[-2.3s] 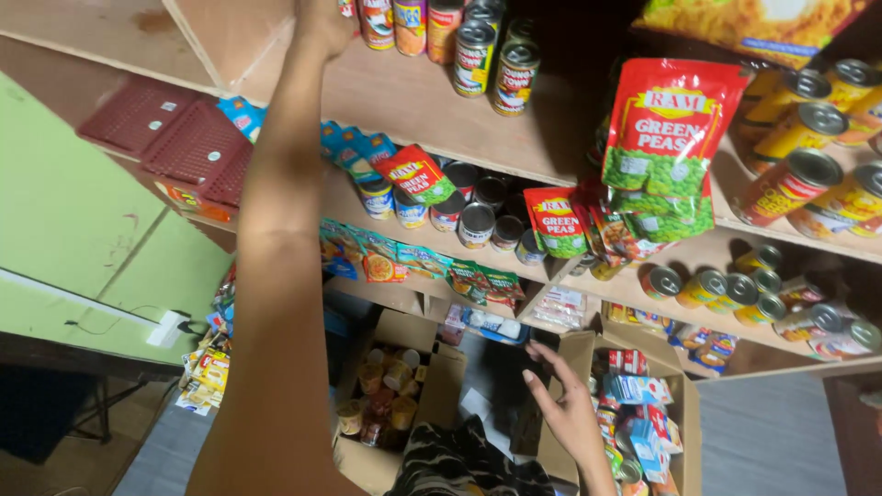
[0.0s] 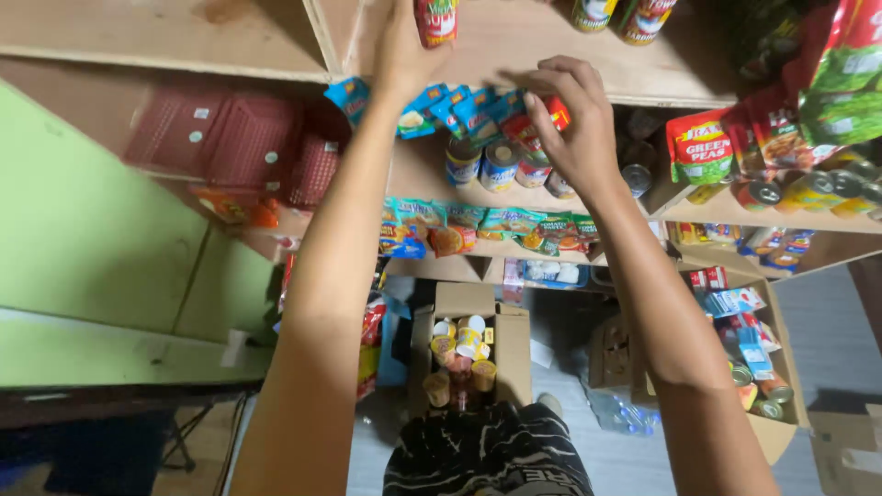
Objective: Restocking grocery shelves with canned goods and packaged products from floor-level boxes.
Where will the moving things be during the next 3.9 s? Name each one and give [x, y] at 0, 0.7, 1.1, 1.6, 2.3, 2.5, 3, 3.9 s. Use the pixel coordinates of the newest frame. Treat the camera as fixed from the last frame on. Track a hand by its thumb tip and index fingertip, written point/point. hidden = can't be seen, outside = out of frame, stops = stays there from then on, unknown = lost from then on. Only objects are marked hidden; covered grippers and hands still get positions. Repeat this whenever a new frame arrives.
left hand: [450, 40]/outside outside outside outside [457, 31]/outside [476, 5]/outside outside [452, 18]/outside
right hand: [532, 101]/[534, 76] [525, 47]/[535, 53] [529, 47]/[541, 53] [528, 45]/[544, 53] [521, 44]/[538, 53] stops

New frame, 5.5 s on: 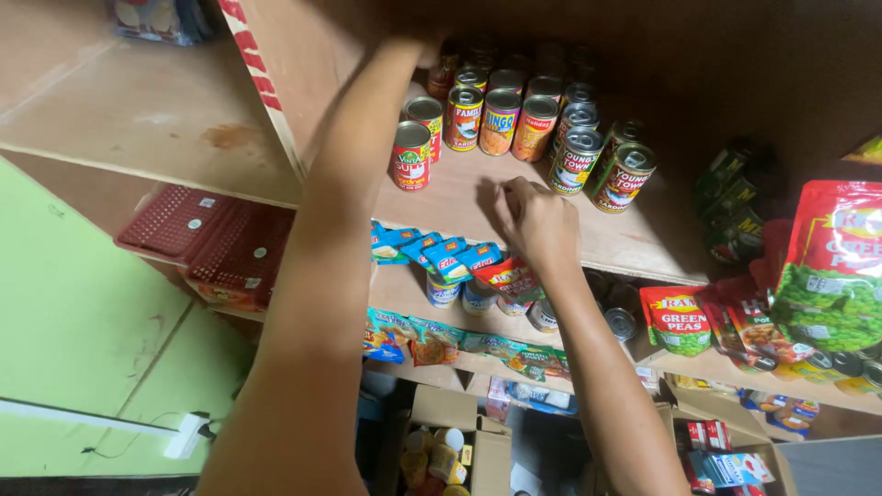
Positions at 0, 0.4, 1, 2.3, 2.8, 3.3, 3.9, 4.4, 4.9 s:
Family's sardine can: [463, 118] [463, 118] [463, 118] [463, 118] [463, 118] [464, 119] [463, 136] [460, 153] [460, 153]

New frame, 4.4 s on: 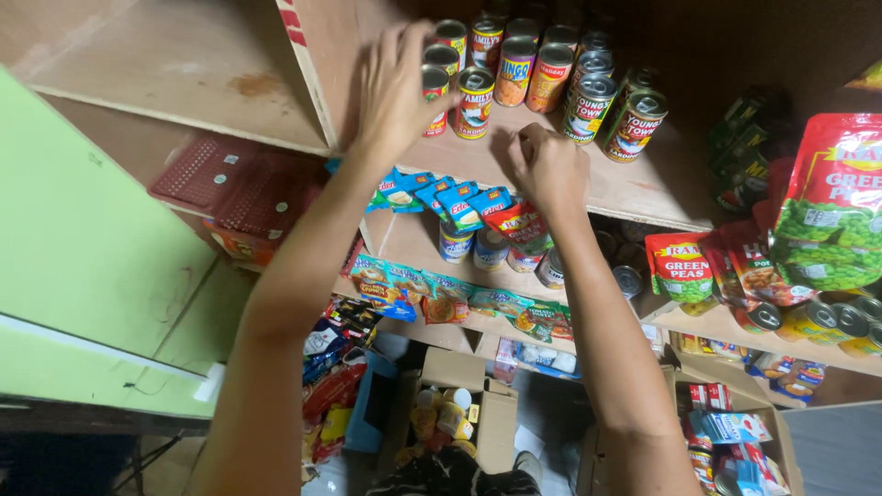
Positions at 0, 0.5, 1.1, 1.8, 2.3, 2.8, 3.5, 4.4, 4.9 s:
red Sulit can: [434, 101] [431, 94] [453, 99] stops
Family's sardine can: [473, 103] [473, 103] [478, 107] [486, 103] [486, 103] [486, 103] [488, 106] stops
Family's sardine can: [485, 43] [485, 43] [485, 43] [497, 48] [497, 55] [498, 64] hidden [503, 59] [503, 59]
Family's sardine can: hidden hidden hidden hidden hidden hidden [512, 15] [503, 29] [503, 33]
left hand: [454, 98]/[432, 28] [443, 114]/[417, 53] [483, 120]/[491, 68] [496, 49]/[492, 22] [487, 67]/[496, 33] [486, 74]/[496, 46] [482, 117]/[501, 82] [515, 8]/outside [506, 41]/[526, 19]
right hand: [511, 141]/[523, 143] [511, 139]/[525, 143] [503, 148]/[515, 140] [499, 167]/[505, 152] [500, 162]/[507, 147] [500, 164]/[508, 147] [499, 163]/[509, 146] [503, 166]/[513, 148] [507, 166]/[524, 155]

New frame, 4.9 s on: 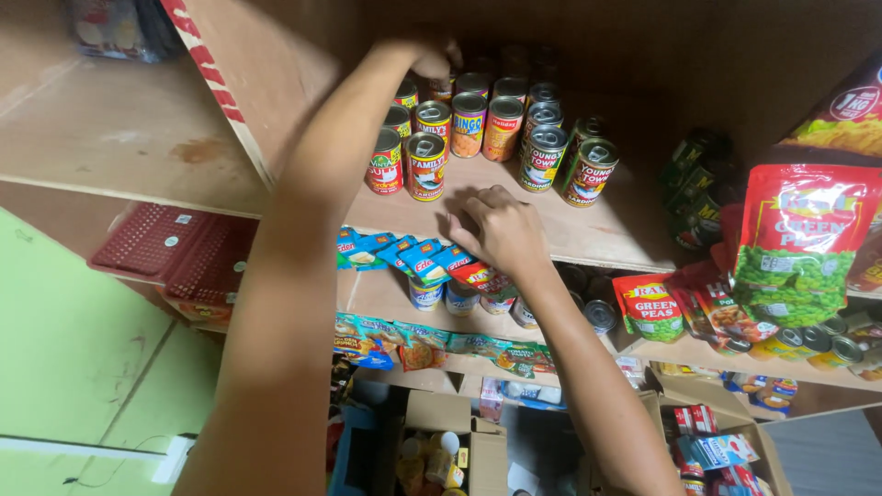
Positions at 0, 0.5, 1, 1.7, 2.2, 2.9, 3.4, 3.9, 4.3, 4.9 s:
left hand: [443, 92]/[461, 71] [456, 89]/[461, 70] [438, 127]/[436, 98] [436, 160]/[433, 118] [419, 169]/[427, 132] [419, 170]/[427, 131] [440, 143]/[431, 111] [445, 123]/[434, 99] [440, 126]/[435, 103] [454, 86]/[450, 63]
right hand: [450, 221]/[466, 207] [452, 218]/[463, 199] [447, 212]/[452, 192] [447, 210]/[455, 191] [447, 211]/[454, 194] [449, 213]/[455, 193] [450, 214]/[458, 193] [454, 213]/[462, 194] stops

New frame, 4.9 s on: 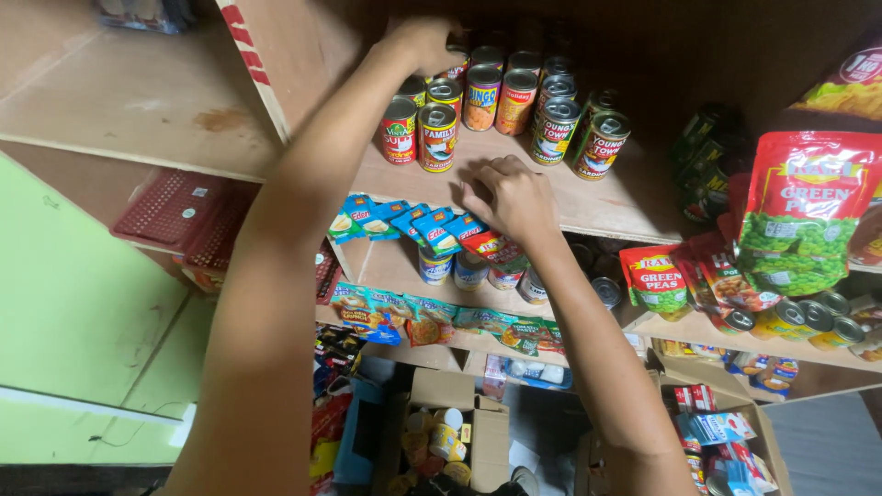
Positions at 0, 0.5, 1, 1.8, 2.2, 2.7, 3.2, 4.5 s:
Family's sardine can: hidden hidden [457, 39] [453, 53] [456, 56] hidden hidden [452, 59]
purple and orange Bingo can: [481, 99] [481, 99] [481, 99] [481, 99] [481, 99] [485, 104] [485, 102] [482, 148]
left hand: [460, 63]/[457, 39] [455, 84]/[460, 57] [466, 37]/[466, 5] [462, 60]/[462, 53] [479, 47]/[475, 36] [472, 99]/[485, 79] [478, 106]/[492, 74] [427, 176]/[411, 111]
right hand: [462, 190]/[471, 168] [464, 191]/[478, 174] [463, 195]/[476, 174] [464, 196]/[483, 183] [465, 196]/[483, 184] [473, 183]/[482, 173] [484, 169]/[499, 175] [475, 170]/[501, 133]

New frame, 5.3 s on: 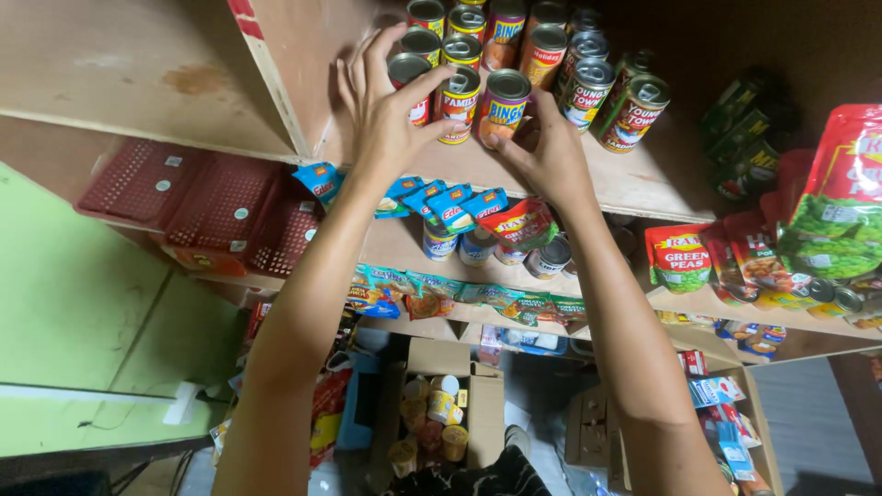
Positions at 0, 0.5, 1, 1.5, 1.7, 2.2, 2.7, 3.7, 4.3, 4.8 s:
purple and orange Bingo can: [504, 30] [504, 30] [499, 46] [500, 43] [498, 43] [495, 58] [492, 56] [490, 56] [499, 63] [499, 63]
left hand: [458, 132]/[452, 74] [456, 120]/[429, 37] [395, 80]/[391, 47] [393, 86]/[391, 55] [391, 84]/[388, 55] [389, 89]/[387, 57] [387, 87]/[387, 57] [386, 87]/[386, 57] [384, 95]/[386, 60] [382, 93]/[379, 57]
right hand: [488, 138]/[519, 89] [507, 120]/[533, 78] [500, 27]/[507, 2] [499, 30]/[505, 14] [498, 34]/[503, 13] [496, 60]/[501, 27] [495, 68]/[498, 45] [495, 64]/[499, 41] [501, 6]/outside [507, 23]/outside

